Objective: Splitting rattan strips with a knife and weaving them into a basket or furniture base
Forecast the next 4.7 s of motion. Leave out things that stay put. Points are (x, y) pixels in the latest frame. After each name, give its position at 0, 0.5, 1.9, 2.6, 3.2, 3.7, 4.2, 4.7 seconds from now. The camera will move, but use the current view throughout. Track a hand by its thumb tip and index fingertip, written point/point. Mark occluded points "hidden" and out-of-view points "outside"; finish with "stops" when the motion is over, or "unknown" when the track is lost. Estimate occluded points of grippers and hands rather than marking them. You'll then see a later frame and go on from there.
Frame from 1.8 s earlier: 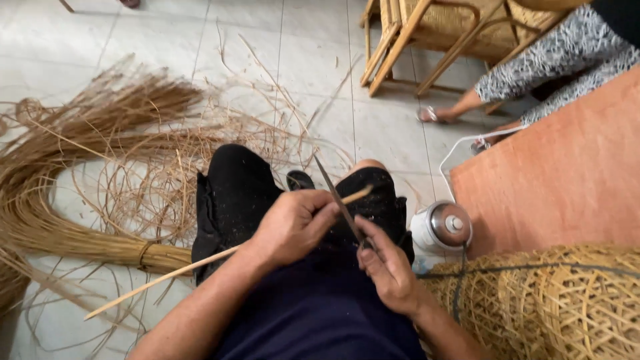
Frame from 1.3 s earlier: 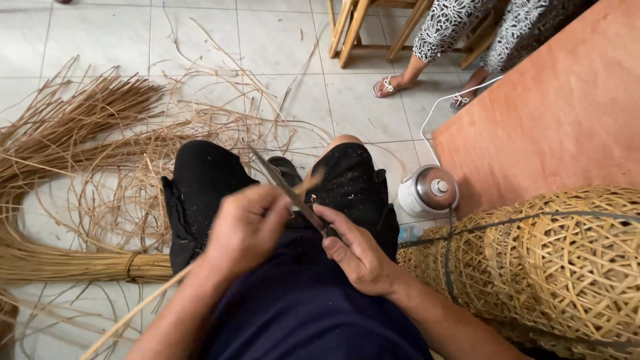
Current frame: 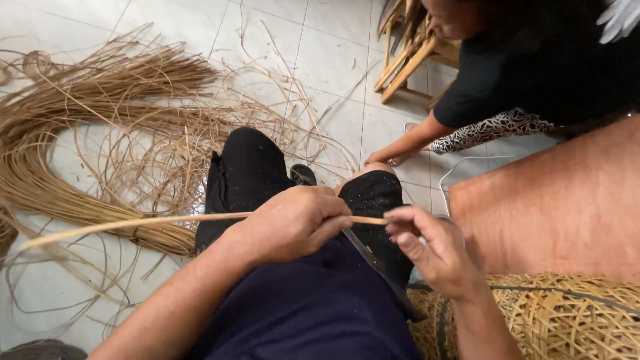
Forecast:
long pale rattan strip: (215, 216) (202, 220) (237, 203) (234, 220) (239, 249) (225, 243) (240, 253) (244, 256)
left hand: (348, 219)/(341, 226) (353, 249)/(341, 258) (338, 226)/(333, 233) (325, 218)/(330, 230) (334, 236)/(336, 255) (349, 247)/(336, 252) (344, 273)/(334, 271) (345, 281)/(341, 277)
right hand: (393, 238)/(384, 221) (375, 249)/(377, 272) (347, 218)/(347, 247) (351, 225)/(337, 245) (358, 216)/(361, 240) (349, 225)/(368, 239) (349, 265)/(360, 249) (348, 266)/(349, 261)

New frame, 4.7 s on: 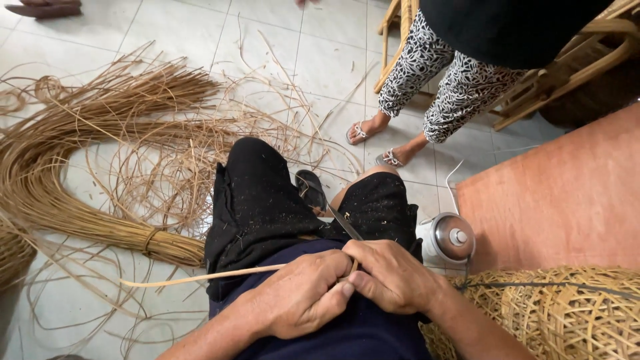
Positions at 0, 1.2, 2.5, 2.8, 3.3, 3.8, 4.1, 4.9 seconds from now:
long pale rattan strip: (245, 271) (238, 264) (294, 239) (313, 237) (352, 242) (314, 206) (327, 232) (322, 221)
left hand: (346, 291)/(343, 287) (327, 257)/(328, 246) (273, 220)/(275, 249) (298, 220)/(289, 245) (345, 298)/(342, 194) (340, 211)/(349, 205) (307, 221)/(327, 216) (328, 232)/(339, 212)
right hand: (348, 276)/(351, 270) (369, 236)/(368, 254) (394, 230)/(394, 245) (360, 247)/(361, 219) (350, 227)/(359, 227) (346, 232)/(359, 232) (358, 229)/(371, 243) (339, 232)/(348, 233)

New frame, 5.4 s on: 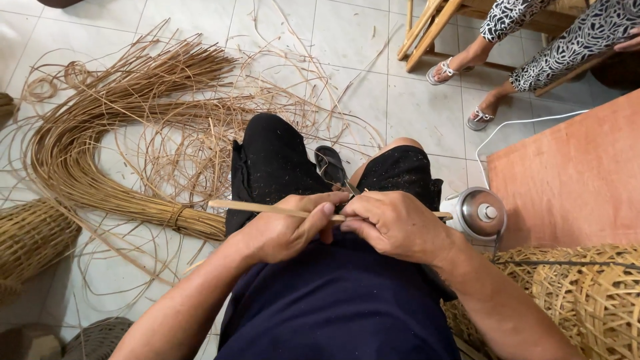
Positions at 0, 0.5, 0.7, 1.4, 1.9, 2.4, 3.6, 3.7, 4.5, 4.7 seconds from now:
long pale rattan strip: (338, 217) (325, 215) (332, 210) (333, 193) (346, 196) (340, 185) (342, 185) (339, 186) (345, 204) (334, 202)
left hand: (325, 209)/(346, 199) (252, 212)/(281, 212) (261, 193)/(286, 199) (355, 184)/(378, 188) (270, 164)/(299, 168) (369, 193)/(350, 210) (359, 189)/(368, 168) (353, 184)/(363, 167) (323, 183)/(321, 209) (300, 183)/(303, 207)
right hand: (343, 223)/(352, 224) (408, 209)/(403, 213) (386, 217)/(381, 196) (360, 200)/(364, 204) (411, 201)/(409, 203) (365, 203)/(361, 203) (360, 200)/(352, 207) (359, 201)/(351, 207) (378, 197)/(377, 209) (390, 201)/(385, 211)

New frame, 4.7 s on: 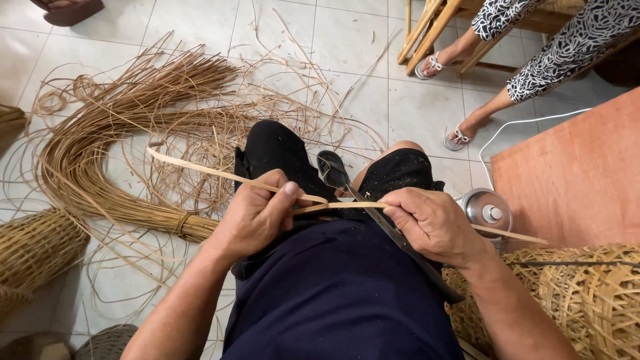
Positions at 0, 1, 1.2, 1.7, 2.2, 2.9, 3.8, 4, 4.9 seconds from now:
long pale rattan strip: (332, 205) (347, 200) (346, 195) (347, 202) (341, 199) (325, 199) (336, 175) (344, 177) (365, 185)
left hand: (298, 187)/(302, 211) (309, 169)/(317, 197) (272, 164)/(283, 192) (339, 209)/(327, 198) (295, 172)/(300, 195) (353, 216)/(335, 206) (301, 165)/(310, 181) (330, 173)/(330, 178) (353, 175)/(346, 197)
right hand: (388, 203)/(383, 213) (387, 206)/(384, 212) (414, 205)/(410, 210) (354, 209)/(368, 216) (378, 208)/(376, 218) (363, 210)/(365, 207) (375, 196)/(378, 191) (371, 180)/(378, 187) (381, 187)/(384, 194)

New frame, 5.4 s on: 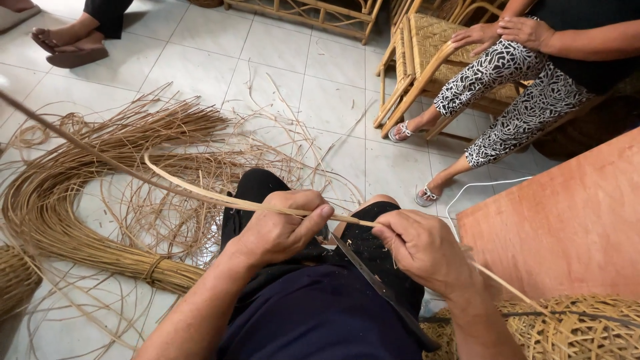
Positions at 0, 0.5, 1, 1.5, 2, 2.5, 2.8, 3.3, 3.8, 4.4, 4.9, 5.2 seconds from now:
long pale rattan strip: (345, 219) (331, 224) (345, 224) (344, 234) (345, 236) (348, 238) (347, 233) (336, 240) (347, 241) (334, 236) (345, 239) (344, 243)
left hand: (329, 208)/(320, 225) (356, 225)/(345, 240) (319, 205)/(318, 224) (304, 208)/(291, 226) (336, 248)/(324, 235) (319, 223)/(315, 245) (300, 216)/(290, 239) (358, 245)/(340, 244) (302, 226)/(287, 246) (355, 240)/(344, 252) (291, 211)/(286, 238) (325, 233)/(308, 241)
right hand: (376, 226)/(375, 232) (355, 237)/(357, 241) (376, 230)/(376, 240) (368, 245)/(366, 233) (353, 242)/(367, 253) (369, 246)/(376, 260) (387, 242)/(390, 251) (352, 245)/(362, 254) (380, 245)/(388, 259) (352, 250)/(358, 252) (388, 247)/(387, 252) (356, 249)/(358, 249)

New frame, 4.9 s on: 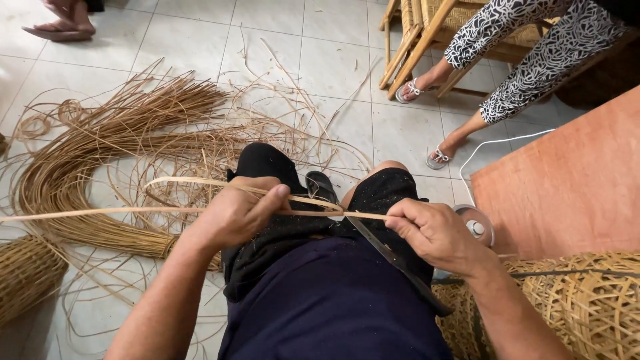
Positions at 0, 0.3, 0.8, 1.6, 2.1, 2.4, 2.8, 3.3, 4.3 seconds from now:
long pale rattan strip: (345, 213) (344, 217) (342, 218) (326, 211) (329, 223) (335, 227) (336, 218) (342, 220) (317, 214)
left hand: (285, 188)/(283, 216) (322, 209)/(306, 218) (316, 199)/(307, 227) (349, 215)/(333, 225) (273, 193)/(270, 227) (315, 205)/(305, 220) (333, 203)/(322, 226) (299, 186)/(295, 211) (270, 179)/(273, 199)
right hand: (390, 219)/(390, 224) (357, 223)/(359, 222) (354, 221)/(358, 229) (345, 227)/(348, 228) (382, 233)/(378, 233) (353, 231)/(352, 230) (349, 226)/(346, 228) (363, 226)/(360, 230) (379, 228)/(371, 234)

